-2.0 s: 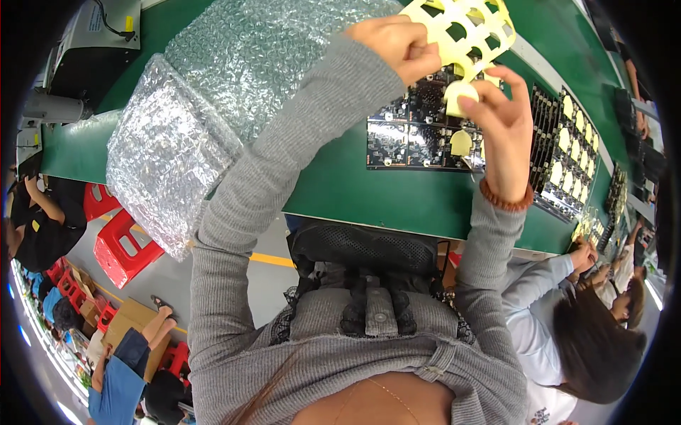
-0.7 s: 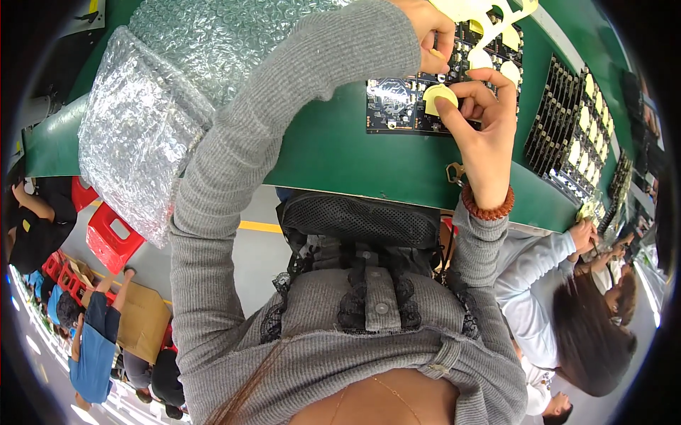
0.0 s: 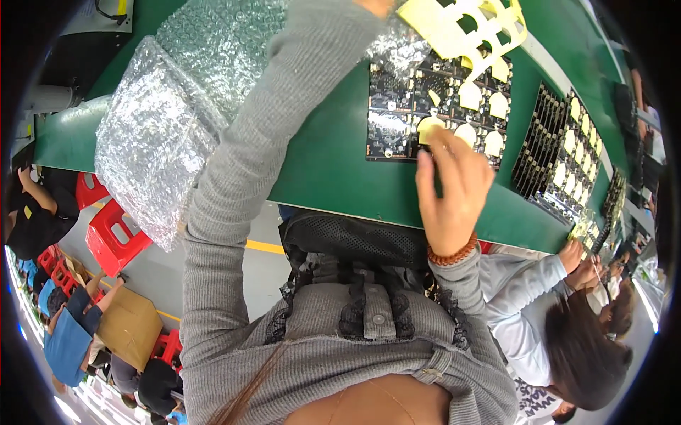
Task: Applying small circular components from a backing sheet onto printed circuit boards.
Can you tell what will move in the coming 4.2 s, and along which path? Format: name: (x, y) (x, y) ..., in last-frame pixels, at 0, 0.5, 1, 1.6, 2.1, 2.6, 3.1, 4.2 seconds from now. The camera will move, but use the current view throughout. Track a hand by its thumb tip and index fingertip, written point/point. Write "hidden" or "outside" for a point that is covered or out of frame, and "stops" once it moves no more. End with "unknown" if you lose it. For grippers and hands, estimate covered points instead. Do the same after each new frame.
perforated yellow backing sheet: (468, 27) outside outside outside outside outside outside outside
yellow arch-shaped sticker: hidden hidden hidden (473, 69) (456, 35) (459, 41) (446, 48) (442, 79)
left hand: outside (435, 18)/outside (465, 45)/(442, 9) (459, 57)/(458, 34) (439, 15)/(433, 7) (437, 20)/(436, 22) (446, 29)/(429, 6) (413, 29)/(429, 10)
right hand: (435, 155)/(445, 138) (482, 52)/(509, 41) (491, 40)/(500, 30) (486, 47)/(495, 44) (475, 43)/(508, 34) (467, 51)/(498, 37) (457, 52)/(488, 41) (444, 81)/(460, 63)

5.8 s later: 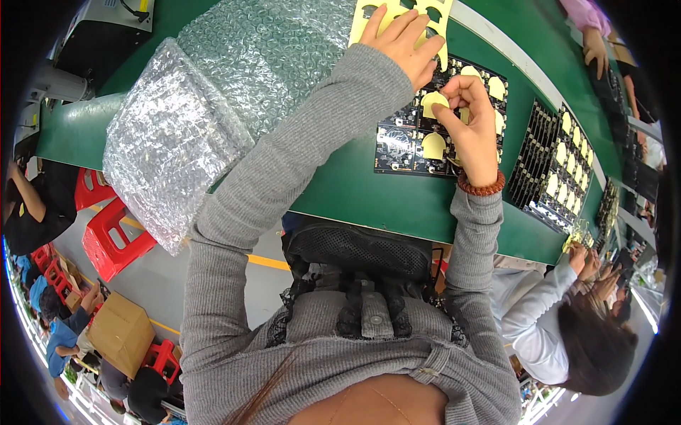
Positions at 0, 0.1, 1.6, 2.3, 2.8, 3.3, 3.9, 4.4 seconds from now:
perforated yellow backing sheet: (404, 13) (405, 13) hidden (402, 14) (401, 11) outside (484, 43) (485, 44)

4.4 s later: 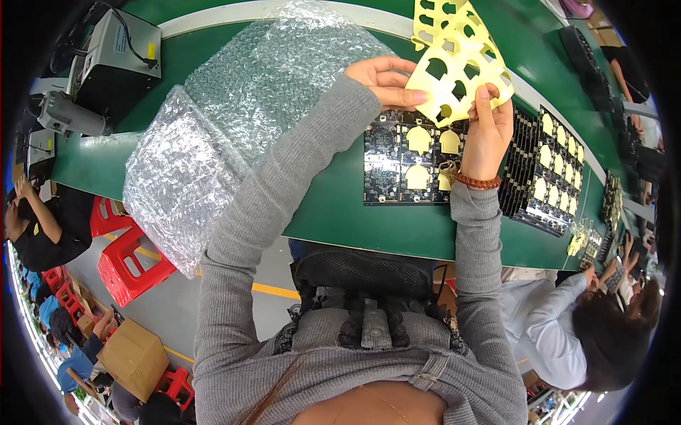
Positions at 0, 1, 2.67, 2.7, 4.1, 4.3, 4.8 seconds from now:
perforated yellow backing sheet: (458, 64) (440, 45) (363, 39) stops
yellow arch-shaped sticker: hidden (430, 103) (420, 101) (420, 101) (417, 102) (416, 94) (416, 102)
left hand: (424, 96)/(419, 72) (422, 82)/(424, 81) (401, 86)/(416, 67) stops
right hand: (485, 89)/(485, 83) (432, 106)/(466, 90) (421, 99)/(446, 80) (420, 99)/(446, 80) (420, 97)/(441, 82) (422, 103)/(430, 92) (420, 113)/(414, 101)

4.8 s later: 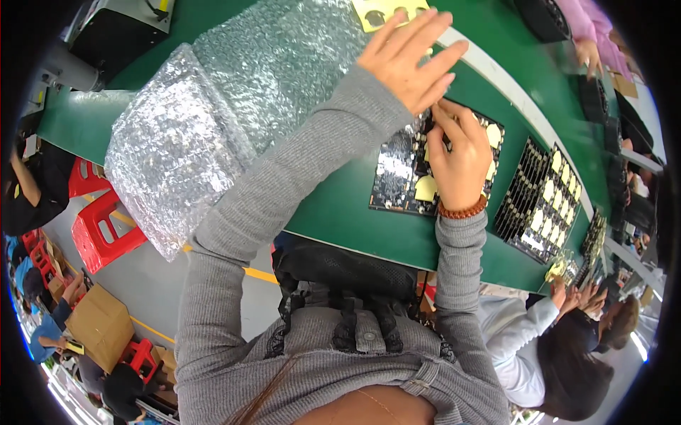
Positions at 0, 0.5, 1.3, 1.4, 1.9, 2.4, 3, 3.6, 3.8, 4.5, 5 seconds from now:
perforated yellow backing sheet: (385, 12) outside (469, 268) (410, 296) (402, 271) (413, 250) (413, 250) (413, 250) (413, 250) (413, 250) hidden
full yellow sticker sheet: hidden hidden hidden hidden hidden hidden hidden hidden hidden (473, 40) (534, 106)
left hand: (443, 77)/(462, 52) (422, 67)/(420, 43) (437, 110)/(451, 80) (438, 101)/(450, 73) (405, 90)/(412, 65) (434, 95)/(441, 70) (430, 100)/(434, 75) (433, 102)/(437, 75) (429, 101)/(433, 74) (459, 62)/(465, 44) (458, 134)/(475, 125)
right hand: (442, 125)/(439, 111) (460, 123)/(450, 117) (457, 288)/(455, 284) (430, 305)/(427, 303) (388, 265)/(395, 265) (395, 255)/(395, 254) (575, 391)/(602, 366) unknown

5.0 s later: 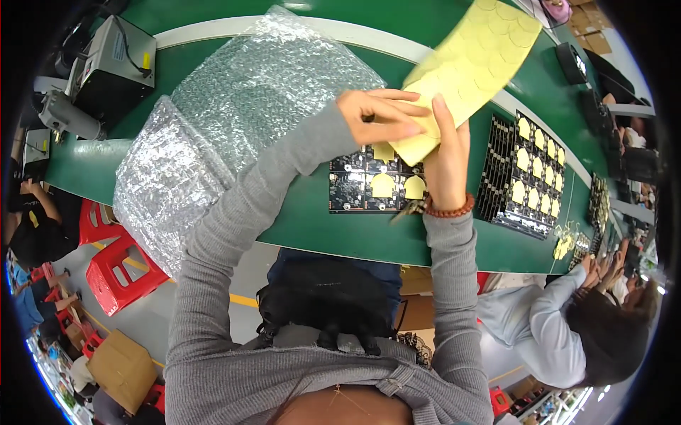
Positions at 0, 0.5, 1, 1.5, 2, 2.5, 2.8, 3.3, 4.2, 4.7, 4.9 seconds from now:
full yellow sticker sheet: (468, 72) (390, 115) (373, 226) (396, 131) (371, 166) (402, 174) (405, 177) (399, 204) (380, 201) (266, 199) (306, 179)
black circuit board panel: (387, 170) (387, 170) (387, 170) (387, 170) (387, 170) (387, 170) (387, 170) (387, 170) (387, 170) (387, 170) (407, 159)
yellow arch-shaped sticker: hidden hidden hidden hidden hidden hidden hidden (412, 106) (398, 110) (407, 113) (414, 103)
left hand: (403, 122)/(422, 110) (386, 78)/(391, 69) (351, 217)/(363, 219) (323, 34)/(362, 42) (388, 74)/(385, 68) (391, 79)/(391, 75) (392, 80)/(399, 75) (400, 88)/(404, 96) (382, 82)/(387, 97) (363, 74)/(363, 62) (363, 90)/(362, 64)
right hand: (440, 103)/(443, 86) (425, 112)/(406, 101) (468, 97)/(426, 104) (431, 104)/(429, 97) (414, 108)/(405, 97) (455, 95)/(436, 88) (439, 97)/(427, 99) (411, 109)/(438, 87) (401, 121)/(441, 111) (428, 115)/(449, 102) (417, 109)/(442, 93)

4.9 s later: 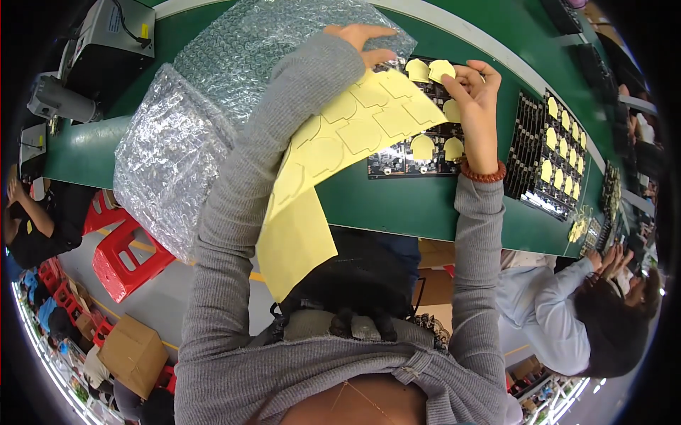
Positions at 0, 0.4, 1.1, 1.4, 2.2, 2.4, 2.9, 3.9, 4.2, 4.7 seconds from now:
full yellow sticker sheet: (325, 149) (328, 142) (331, 139) (346, 153) (346, 153) (346, 153) (346, 153) (343, 155) (383, 131) (388, 137)
black circuit board panel: (434, 130) (434, 113) (442, 103) stops
yellow arch-shaped sticker: (441, 71) (444, 61) (422, 53) (421, 51) (418, 54) (419, 53) (419, 53) hidden hidden hidden
left hand: (388, 54)/(386, 28) (359, 32)/(342, 6) (334, 7)/outside (397, 43)/(391, 30) (402, 49)/(393, 41) (404, 49)/(393, 41) (404, 49)/(399, 39) (378, 24)/(353, 15) (402, 20)/(389, 11) (411, 37)/(401, 24)
right hand: (445, 78)/(470, 64) (448, 68)/(472, 52) (424, 52)/(449, 31) (424, 54)/(445, 34) (422, 54)/(445, 36) (422, 54)/(443, 36) (420, 56)/(432, 38) (394, 51)/(406, 38) (430, 38)/(421, 37) (435, 38)/(412, 40)

